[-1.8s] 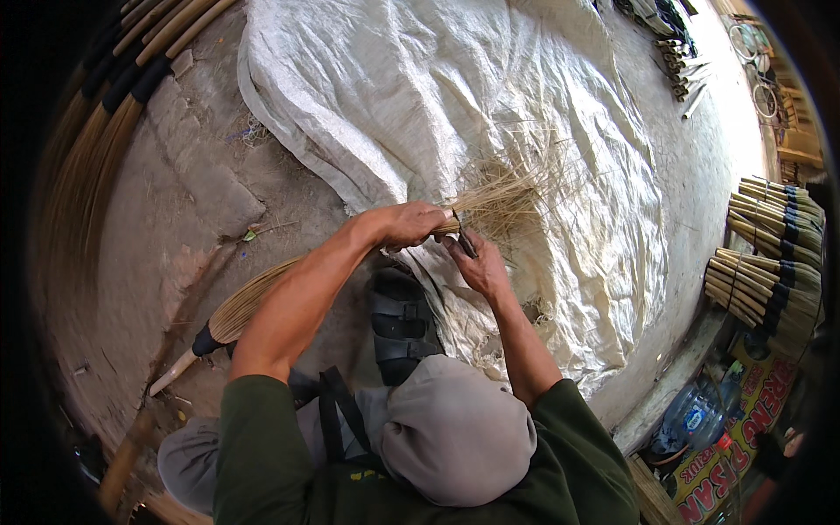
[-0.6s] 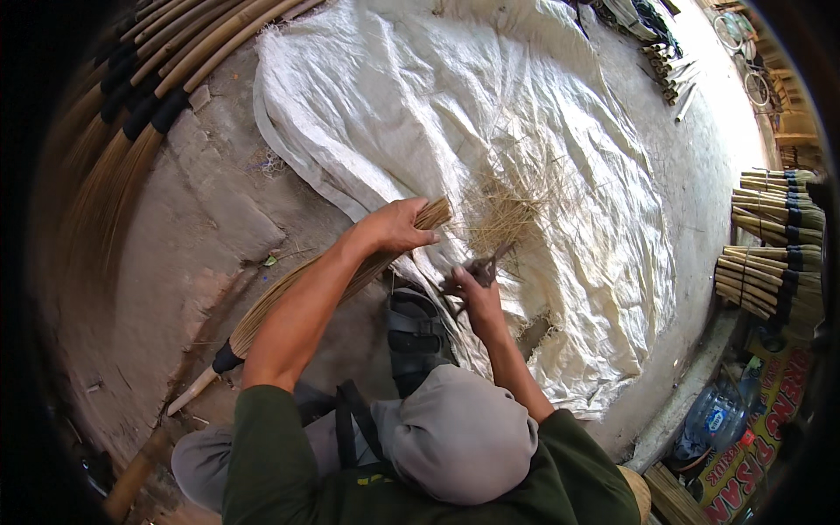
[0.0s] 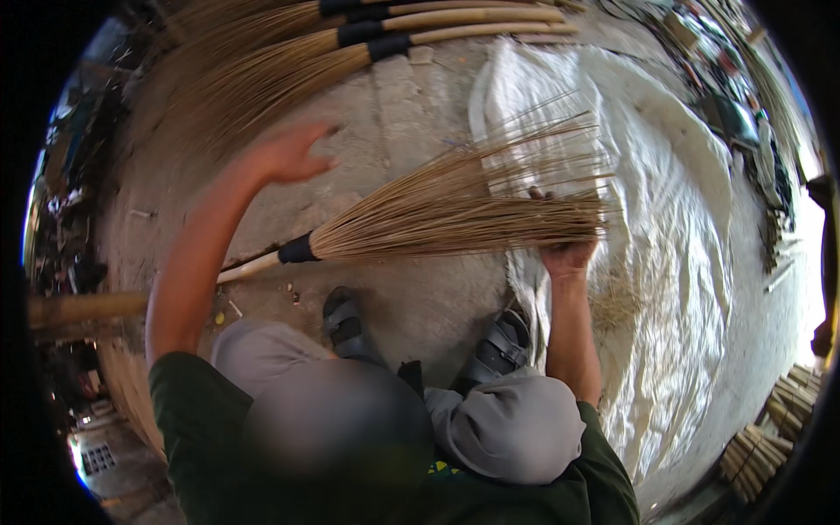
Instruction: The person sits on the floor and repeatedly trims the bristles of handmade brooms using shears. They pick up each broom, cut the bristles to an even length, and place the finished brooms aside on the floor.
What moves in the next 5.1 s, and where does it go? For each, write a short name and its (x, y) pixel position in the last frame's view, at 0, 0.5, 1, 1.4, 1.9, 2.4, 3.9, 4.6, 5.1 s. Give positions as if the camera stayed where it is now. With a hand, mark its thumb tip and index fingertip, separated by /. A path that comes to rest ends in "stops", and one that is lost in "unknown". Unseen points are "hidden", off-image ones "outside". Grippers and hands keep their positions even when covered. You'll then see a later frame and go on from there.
stick broom with wooden handle and black binding: (298, 248) (296, 217) (291, 134) (264, 112) (173, 137) (140, 230) (146, 266) stops
stick broom with wooden handle and black binding: (360, 33) (360, 33) (360, 33) (360, 33) (360, 33) (360, 33) (366, 33) hidden (430, 73)
dark metal shears: (562, 241) (595, 206) (504, 281) (501, 294) stops
left hand: (335, 172)/(335, 129) (263, 247)/(253, 239) (280, 192)/(281, 205) (262, 168)/(263, 180) (189, 155)/(199, 160) (213, 232)/(216, 238) (348, 151)/(330, 146) outside (540, 48)/(506, 27)
right hand: (593, 213)/(568, 197) (611, 196)/(592, 188) (492, 294)/(518, 279) (494, 279)/(523, 255) (339, 251)/(351, 232) (267, 248)/(264, 226) (404, 36)/(396, 19) outside (660, 77)/(657, 53)

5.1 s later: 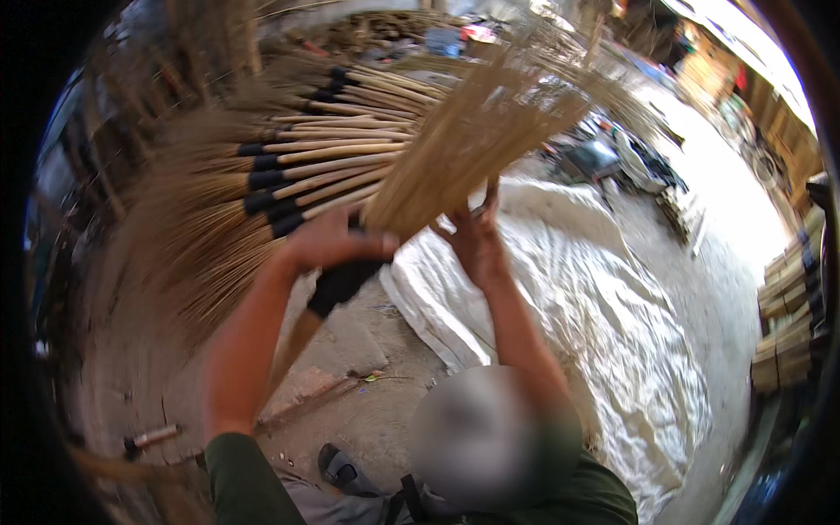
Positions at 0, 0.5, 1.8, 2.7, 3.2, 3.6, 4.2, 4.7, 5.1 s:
stick broom with wooden handle and black binding: (344, 278) (374, 395) (302, 440) (321, 427) (337, 419) stops
dark metal shears: (457, 405) (457, 405) (457, 405) hidden hidden (467, 403) (544, 397) (538, 374) (537, 374)
left hand: (396, 239)/(379, 220) (490, 307)/(463, 257) (417, 416)/(416, 399) (489, 365)/(476, 353) (526, 340)/(509, 345) (524, 337)/(504, 342) (520, 342)/(509, 350) (521, 345)/(510, 352) (524, 350)/(513, 357)
right hand: (475, 210)/(482, 179) (419, 331)/(420, 317) (482, 347)/(480, 359) (471, 359)/(461, 364) (469, 382)/(472, 369) (447, 424)/(458, 400) (533, 402)/(540, 412) (530, 375)/(536, 389) (527, 374)/(536, 386)

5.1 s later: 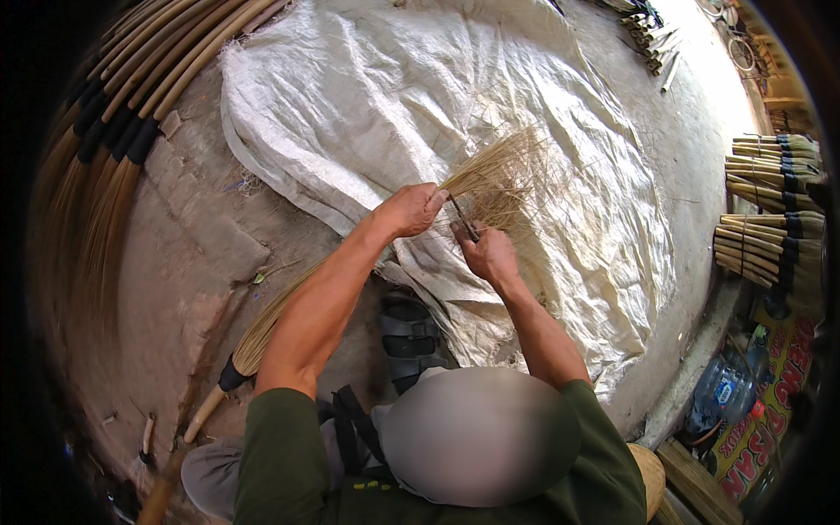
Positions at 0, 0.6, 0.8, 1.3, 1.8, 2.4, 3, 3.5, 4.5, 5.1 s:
stick broom with wooden handle and black binding: (235, 374) (233, 372) (233, 373) (233, 369) (232, 370) (232, 372) (232, 373) (232, 372) (203, 401) (159, 371)
left hand: (446, 194)/(432, 204) (446, 193)/(434, 206) (445, 195)/(434, 205) (441, 189)/(436, 204) (438, 185)/(432, 198) (443, 191)/(441, 209) (447, 196)/(444, 213) (450, 199)/(444, 216) (294, 213)/(277, 86) (185, 391)/(167, 389)
right hand: (454, 228)/(470, 238) (457, 228)/(474, 235) (455, 226)/(471, 236) (453, 220)/(470, 228) (458, 227)/(472, 239) (459, 229)/(476, 238) (457, 231)/(471, 237) (461, 229)/(473, 237) (374, 242)/(342, 228) (248, 46)/(220, 68)

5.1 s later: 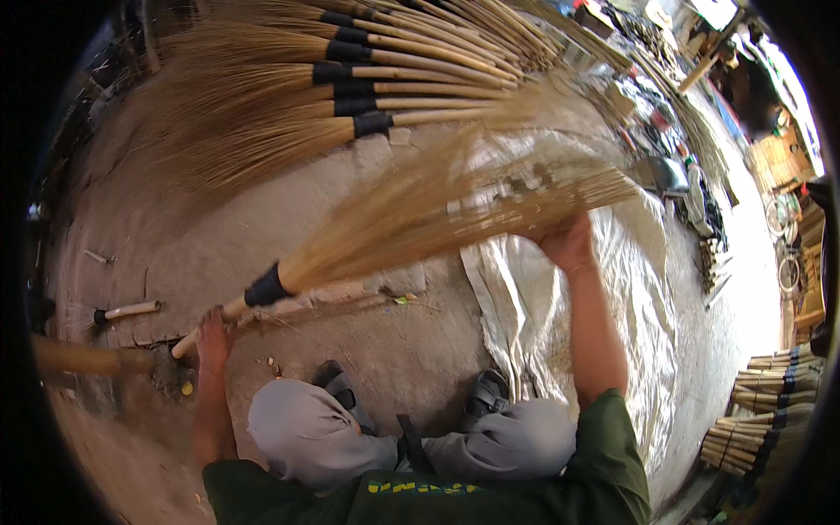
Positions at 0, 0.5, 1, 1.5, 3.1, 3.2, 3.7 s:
stick broom with wooden handle and black binding: (266, 287) (206, 102) (106, 232) (88, 310) (100, 333) stops
left hand: (232, 323)/(216, 305) (240, 183)/(256, 202) (202, 266)/(205, 271) (143, 304)/(146, 322) (291, 278)/(265, 253) (290, 278)/(265, 253) (295, 270)/(273, 248)
right hand: (579, 185)/(538, 169) (310, 330)/(318, 291) (251, 309)/(260, 290) (275, 304)/(264, 277) (387, 142)/(383, 113) (384, 143)/(380, 113) (411, 126)/(413, 105)

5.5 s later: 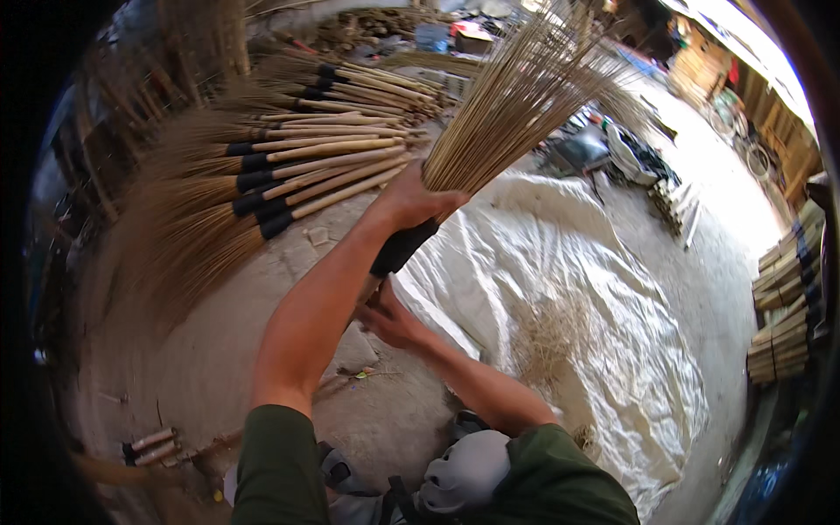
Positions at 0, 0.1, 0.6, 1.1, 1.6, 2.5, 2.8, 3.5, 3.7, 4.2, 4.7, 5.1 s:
stick broom with wooden handle and black binding: (403, 244) (416, 278) (447, 346) (370, 360) (316, 412) (285, 430) (288, 432) (345, 422) stops
dark metal shears: hidden hidden hidden (511, 406) (511, 406) (511, 406) (511, 406) (511, 406) (511, 406) (512, 415) (528, 428) (544, 378)
left hand: (463, 196)/(441, 174) (464, 236)/(451, 223) (512, 298)/(497, 261) (484, 342)/(481, 318) (435, 392)/(438, 372) (390, 414)/(392, 398) (395, 413)/(394, 394) (520, 359)/(501, 354) (522, 354)/(505, 357) (515, 347)/(501, 349) stops
right hand: (361, 292)/(380, 254) (421, 304)/(428, 271) (478, 306)/(470, 290) (432, 365)/(428, 348) (521, 322)/(518, 334) (458, 333)/(456, 348) (457, 328)/(455, 343) (456, 367)/(451, 366) (452, 370)/(441, 372) (508, 436)/(526, 409) (512, 433)/(524, 427) (536, 381)/(542, 386)

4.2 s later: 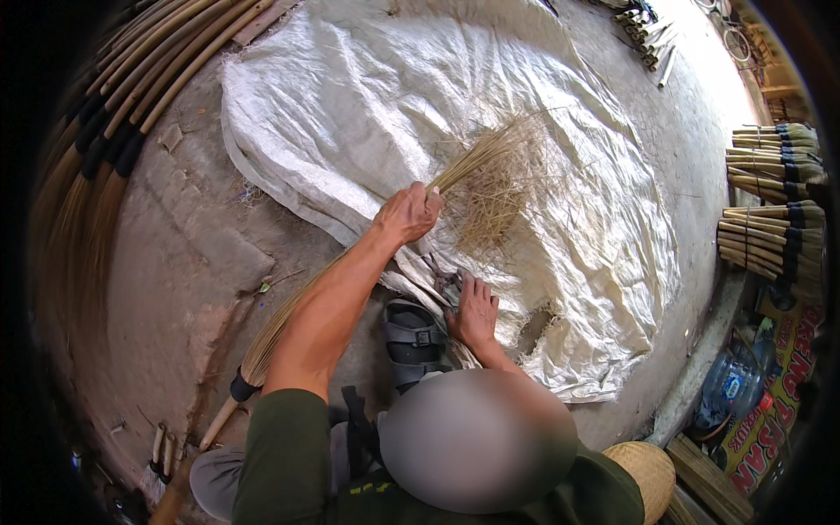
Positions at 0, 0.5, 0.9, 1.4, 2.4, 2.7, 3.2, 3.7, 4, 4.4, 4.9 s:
dark metal shears: (450, 283) (472, 299) (484, 235) (469, 217) (459, 225) (465, 231) (468, 231) (464, 232) (465, 237) stops
left hand: (438, 197)/(421, 201) (434, 189)/(420, 201) (439, 189)/(421, 201) (441, 193)/(425, 206) (432, 200)/(426, 207) (433, 201)/(426, 211) (436, 205)/(429, 217) (439, 207)/(438, 215) (441, 209)/(434, 216) (439, 207)/(433, 216) (440, 207)/(434, 227)
right hand: (450, 312)/(466, 276) (453, 312)/(468, 296) (473, 241)/(483, 245) (458, 224)/(470, 232) (448, 231)/(465, 243) (452, 233)/(466, 244) (454, 231)/(468, 241) (448, 234)/(467, 242) (450, 238)/(469, 246) stops

